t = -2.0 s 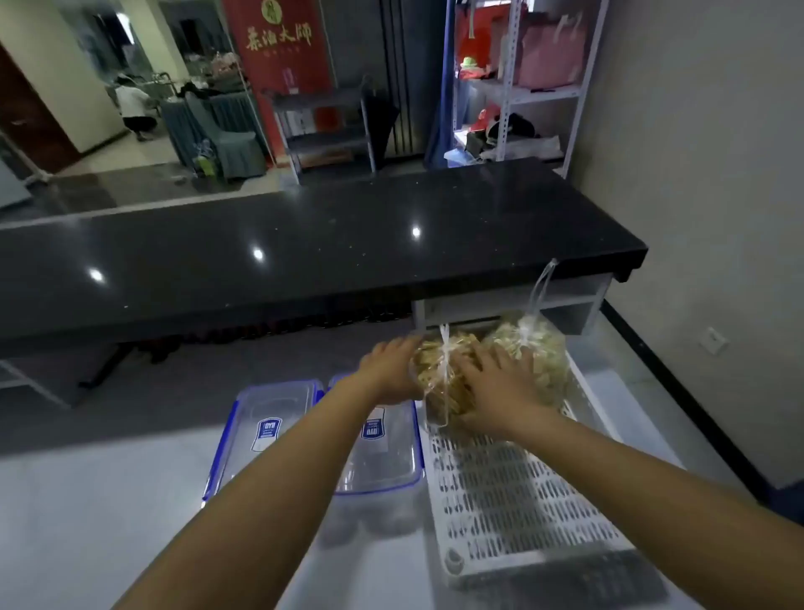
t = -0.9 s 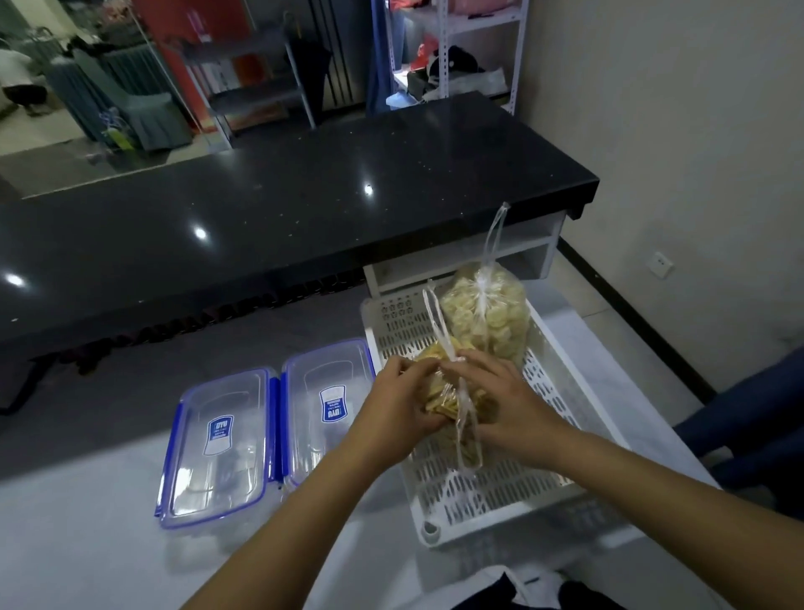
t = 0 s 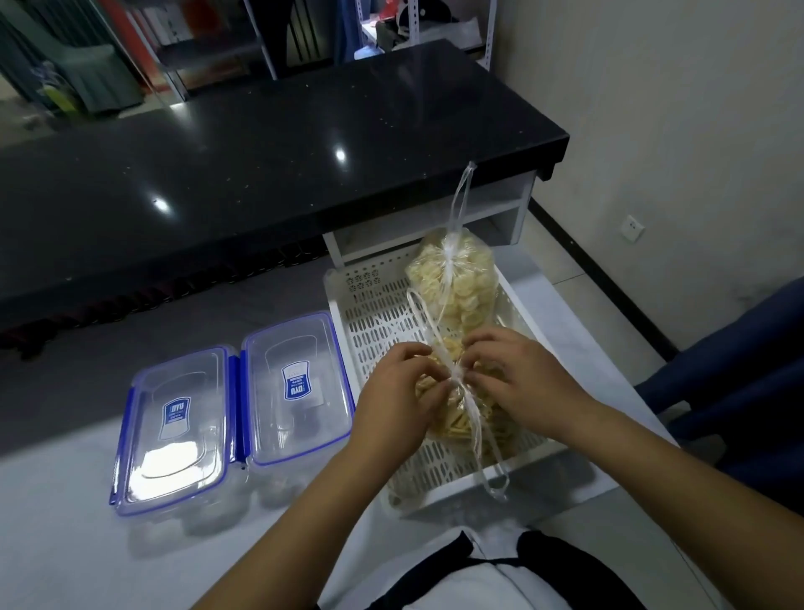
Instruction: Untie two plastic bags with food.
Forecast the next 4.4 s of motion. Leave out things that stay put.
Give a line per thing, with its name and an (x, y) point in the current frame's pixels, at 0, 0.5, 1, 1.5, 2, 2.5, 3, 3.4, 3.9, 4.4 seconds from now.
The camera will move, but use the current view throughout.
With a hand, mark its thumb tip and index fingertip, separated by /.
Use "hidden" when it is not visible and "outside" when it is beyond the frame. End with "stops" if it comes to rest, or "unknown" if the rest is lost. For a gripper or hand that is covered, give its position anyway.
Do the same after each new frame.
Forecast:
plastic bag of yellow food strips: (465, 405) (448, 402) (444, 407) (445, 409) (449, 410) (443, 409) (433, 416) (433, 409) (437, 405) (461, 411)
left hand: (453, 380)/(448, 377) (424, 382)/(424, 383) (429, 376)/(429, 372) (404, 370)/(402, 369) (437, 373)/(436, 347) (402, 359)/(407, 354) (386, 364)/(394, 355) (345, 357)/(356, 346) (309, 300)/(318, 304) (317, 343)/(348, 245)
right hand: (465, 371)/(458, 366) (472, 378)/(468, 376) (443, 382)/(439, 382) (480, 359)/(483, 359) (446, 383)/(440, 353) (479, 344)/(477, 349) (443, 394)/(470, 384) (477, 364)/(502, 369) (513, 364)/(517, 376) (552, 251)/(562, 269)

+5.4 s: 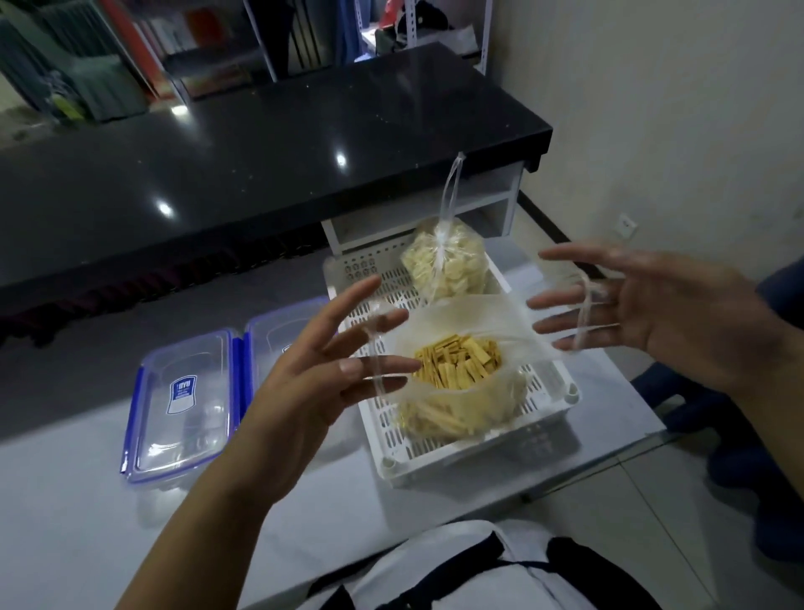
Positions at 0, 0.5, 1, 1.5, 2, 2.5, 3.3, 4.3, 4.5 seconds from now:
plastic bag of pale food pieces: (445, 262) (445, 262) (452, 277) (431, 282) (413, 301) (414, 277) (417, 292) (415, 250) (421, 265)
left hand: (361, 370)/(375, 279) (378, 278)/(389, 260) (441, 241)/(445, 233) (398, 255)/(393, 257) (391, 266)/(382, 242) (380, 222)/(384, 205) (305, 236)/(317, 222) (317, 109)/(344, 92) (321, 137)/(347, 141)
right hand: (610, 253)/(544, 248) (494, 240)/(493, 222) (450, 241)/(450, 231) (438, 238)/(438, 235) (404, 268)/(400, 258) (413, 201)/(420, 201) (451, 213)/(460, 230) (524, 17)/(472, 46) (505, 70)/(466, 106)

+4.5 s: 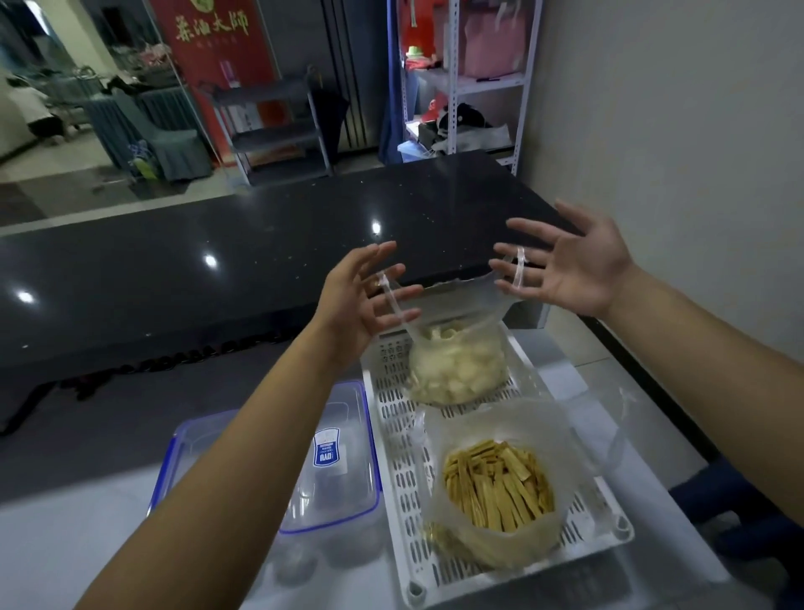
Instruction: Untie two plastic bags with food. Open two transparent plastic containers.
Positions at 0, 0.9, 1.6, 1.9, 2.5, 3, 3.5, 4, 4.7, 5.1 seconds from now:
clear container with blue clips: (188, 459) (188, 459) (194, 510) (192, 515) (125, 606) (132, 606) (149, 602) (164, 583) stops
clear lid with blue rim: (193, 443) (193, 443) (186, 487) (182, 493) (104, 586) (104, 589) (120, 584) (107, 579) outside outside
left hand: (381, 250)/(402, 251) (226, 531)/(187, 469) (165, 513)/(156, 472) (153, 524)/(151, 481) outside/(60, 571) outside/(33, 557) outside/(53, 570) outside/(20, 592) outside outside
right hand: (554, 203)/(513, 226) (242, 565)/(235, 482) (214, 544)/(242, 482) (194, 558)/(224, 495) (154, 605)/(165, 561) outside/(165, 574) outside/(185, 560) outside/(114, 580) outside outside

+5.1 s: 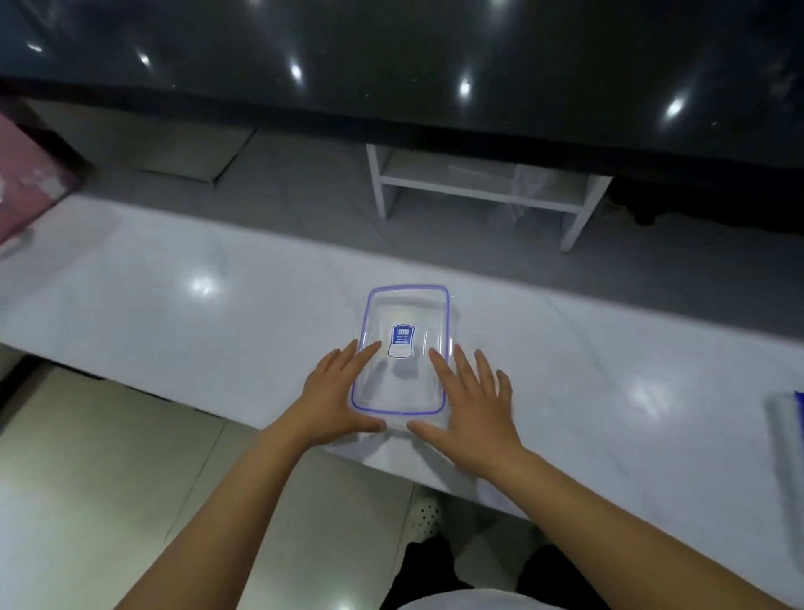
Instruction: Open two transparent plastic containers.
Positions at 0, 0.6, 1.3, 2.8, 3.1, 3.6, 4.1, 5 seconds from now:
left hand: (391, 427)/(378, 338) (443, 390)/(438, 312) outside outside outside outside outside outside
right hand: (408, 418)/(434, 345) (476, 425)/(510, 354) outside outside outside outside outside outside

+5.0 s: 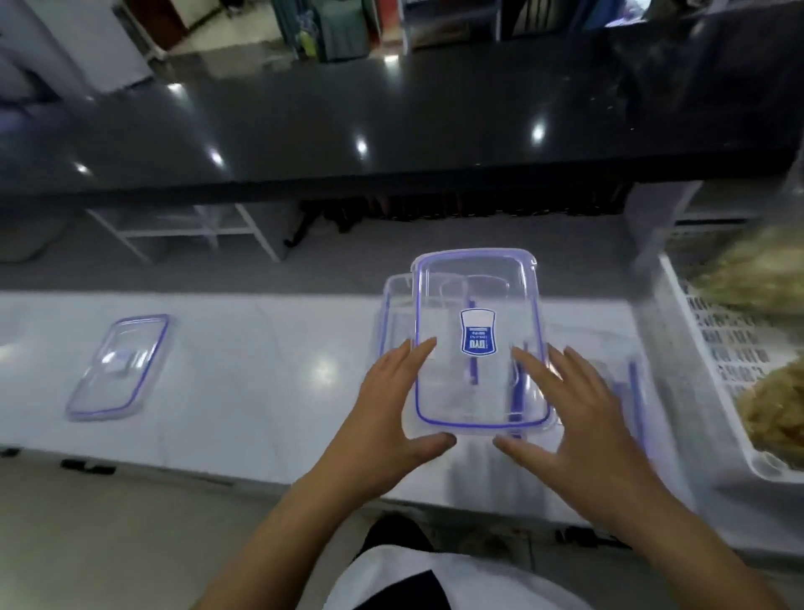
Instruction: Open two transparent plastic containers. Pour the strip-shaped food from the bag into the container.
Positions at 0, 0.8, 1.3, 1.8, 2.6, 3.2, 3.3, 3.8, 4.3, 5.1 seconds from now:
plastic bag of yellow food strips: (775, 413) (775, 413) (775, 413) (775, 413) (775, 413) (775, 413) (775, 413) outside outside outside
clear lid with blue rim: (479, 337) (92, 343) (75, 355) (100, 348) (84, 362) hidden hidden hidden hidden hidden
left hand: (456, 434)/(431, 336) (99, 417)/(86, 351) (78, 416)/(90, 357) (116, 406)/(127, 349) (313, 485)/(318, 392) (693, 549)/(759, 446) (792, 467)/outside outside outside outside
right hand: (490, 440)/(511, 348) (116, 409)/(134, 350) (93, 410)/(123, 359) (135, 400)/(156, 355) (356, 526)/(414, 468) outside outside outside outside outside

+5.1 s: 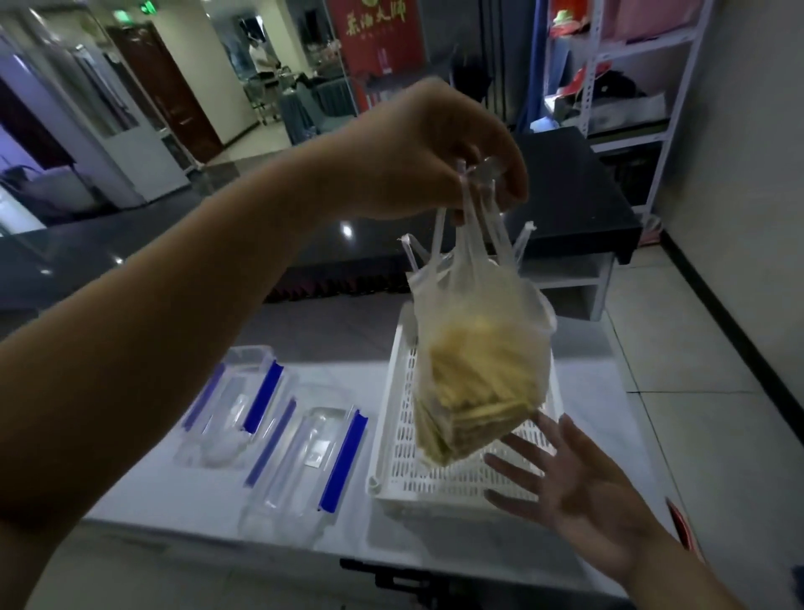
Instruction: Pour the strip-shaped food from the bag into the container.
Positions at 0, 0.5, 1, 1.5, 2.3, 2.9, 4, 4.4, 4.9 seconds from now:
plastic bag of yellow food strips: (480, 371) (484, 412) (442, 424) (423, 438) (416, 432) (416, 431) (416, 420) (408, 419) (402, 424)
left hand: (494, 198)/(520, 183) (352, 312)/(383, 275) (270, 338)/(278, 326) (251, 383)/(248, 343) (266, 395)/(265, 353) (264, 394)/(275, 367) (270, 416)/(268, 399) (241, 420)/(252, 420) (246, 414)/(250, 408)
right hand: (555, 426)/(505, 403) (539, 434)/(502, 410) (439, 419)/(443, 404) (383, 428)/(388, 406) (363, 414)/(374, 399) (366, 411)/(370, 394) (359, 397)/(374, 377) (357, 399)/(380, 380) (345, 400)/(357, 380)

